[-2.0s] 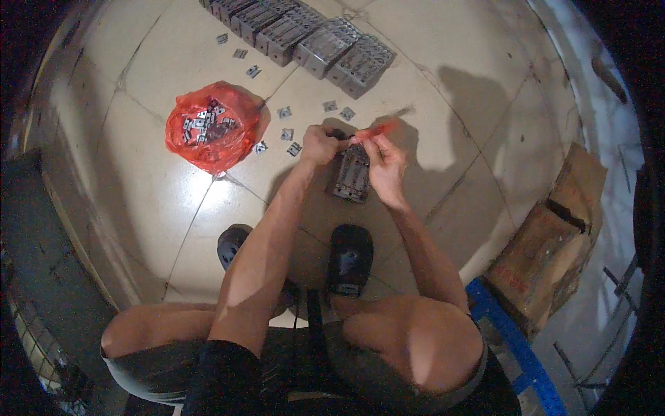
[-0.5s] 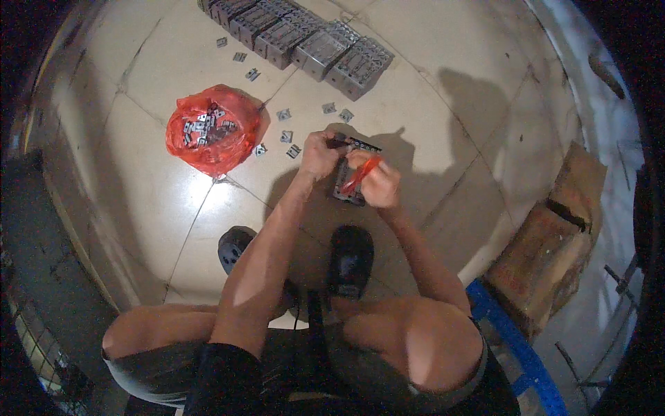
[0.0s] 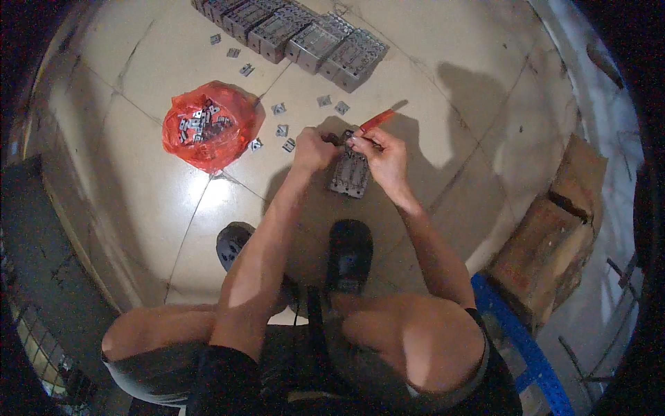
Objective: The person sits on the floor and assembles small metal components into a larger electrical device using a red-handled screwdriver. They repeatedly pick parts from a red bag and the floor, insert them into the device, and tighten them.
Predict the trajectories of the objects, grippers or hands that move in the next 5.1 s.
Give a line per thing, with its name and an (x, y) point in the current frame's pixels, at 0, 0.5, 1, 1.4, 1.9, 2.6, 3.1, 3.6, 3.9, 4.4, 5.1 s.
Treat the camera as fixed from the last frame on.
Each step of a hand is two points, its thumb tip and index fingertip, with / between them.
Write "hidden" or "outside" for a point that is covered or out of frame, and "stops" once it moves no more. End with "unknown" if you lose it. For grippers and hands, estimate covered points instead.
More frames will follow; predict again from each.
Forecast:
red-handled T-shaped screwdriver: (374, 123) (369, 129) (373, 139) (369, 138) (376, 143) (367, 138) (373, 143) (361, 134) (369, 128) (394, 117) (387, 123)
gray metal block assembly: (351, 170) (350, 169) (351, 171) (351, 170) (355, 168) (360, 162) (361, 158) (362, 159) (360, 161) (359, 161) (355, 164)
left hand: (341, 148)/(329, 143) (342, 145)/(333, 140) (338, 150)/(334, 140) (333, 156)/(331, 146) (346, 161)/(335, 148) (353, 152)/(336, 142) (351, 153)/(335, 140) (354, 150)/(334, 138) (351, 152)/(336, 138) (352, 158)/(333, 143) (353, 167)/(335, 150)
right hand: (356, 140)/(354, 136) (354, 144)/(353, 139) (350, 146)/(352, 144) (351, 147)/(351, 141) (364, 151)/(365, 133) (368, 141)/(367, 131) (366, 148)/(376, 126) (364, 146)/(374, 138) (373, 156)/(365, 144) (388, 128)/(389, 110) (356, 138)/(360, 133)

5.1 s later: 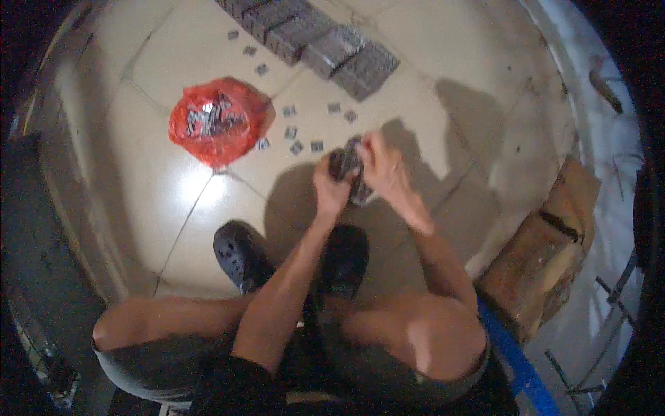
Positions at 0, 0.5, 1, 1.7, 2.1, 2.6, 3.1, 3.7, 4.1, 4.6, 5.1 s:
red-handled T-shaped screwdriver: (395, 134) (389, 137) (389, 142) (366, 147) (371, 154) (367, 145) (368, 142) (370, 121) (366, 123) (425, 135) hidden
left hand: (355, 175)/(339, 156) (354, 155)/(334, 139) (354, 163)/(335, 143) (352, 168)/(334, 149) (351, 169)/(334, 149) (357, 171)/(338, 151) (360, 172)/(337, 151) (357, 159)/(340, 149) (358, 158)/(338, 147) (343, 142)/(327, 130) (271, 28)/(277, 8)
right hand: (362, 146)/(367, 141) (385, 139)/(392, 130) (387, 146)/(389, 133) (380, 161)/(371, 135) (376, 158)/(385, 150) (357, 147)/(368, 148) (346, 150)/(354, 156) (356, 128)/(364, 121) (354, 132)/(357, 125) (421, 117)/(412, 119) (358, 142)/(371, 142)

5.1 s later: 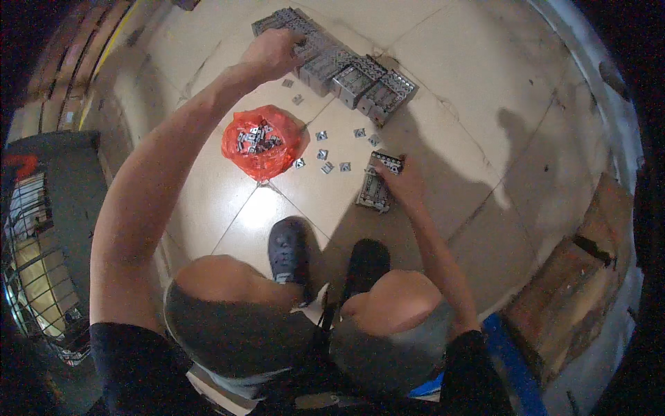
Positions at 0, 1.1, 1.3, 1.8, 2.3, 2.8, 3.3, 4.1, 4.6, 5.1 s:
red-handled T-shaped screwdriver: hidden hidden hidden hidden (436, 175) (425, 159) (417, 157) (395, 143) (387, 151) (391, 150)
small square metal plate: (359, 133) (359, 133) (359, 128) (357, 134) (374, 160) (370, 157) (371, 153) hidden hidden hidden
left hand: (300, 65)/(303, 48) (356, 140)/(362, 121) (355, 133)/(360, 117) (347, 133)/(355, 133) (372, 166)/(378, 156) (367, 165)/(373, 153) (370, 160)/(372, 154) (370, 166)/(370, 154) (372, 180)/(370, 164) (383, 213)/(389, 186)
right hand: (383, 164)/(398, 164) (403, 183)/(404, 182) (407, 183)/(408, 183) (407, 179)/(408, 184) (423, 164)/(423, 171) (412, 161)/(420, 146) (406, 158)/(412, 145) (385, 150)/(384, 136) (376, 157)/(380, 153) (380, 158)/(377, 159)

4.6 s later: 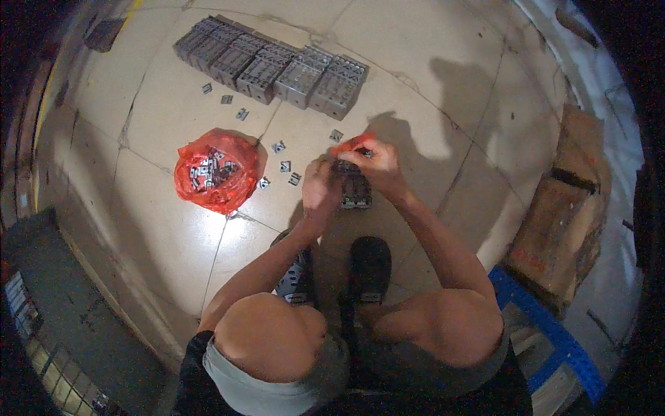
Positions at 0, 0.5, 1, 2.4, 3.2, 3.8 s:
red-handled T-shaped screwdriver: (353, 145) (357, 142) (361, 139) (409, 130) (358, 128) (359, 120)
left hand: (344, 177)/(337, 161) (365, 207)/(363, 179) (344, 198)/(353, 172) (360, 205)/(354, 166) (355, 203)/(343, 170) (362, 204)/(346, 173)
right hand: (344, 155)/(346, 148) (347, 154)/(344, 155) (347, 154)/(348, 145) (403, 138)/(405, 125) (371, 122)/(363, 120) (372, 116)/(364, 112)

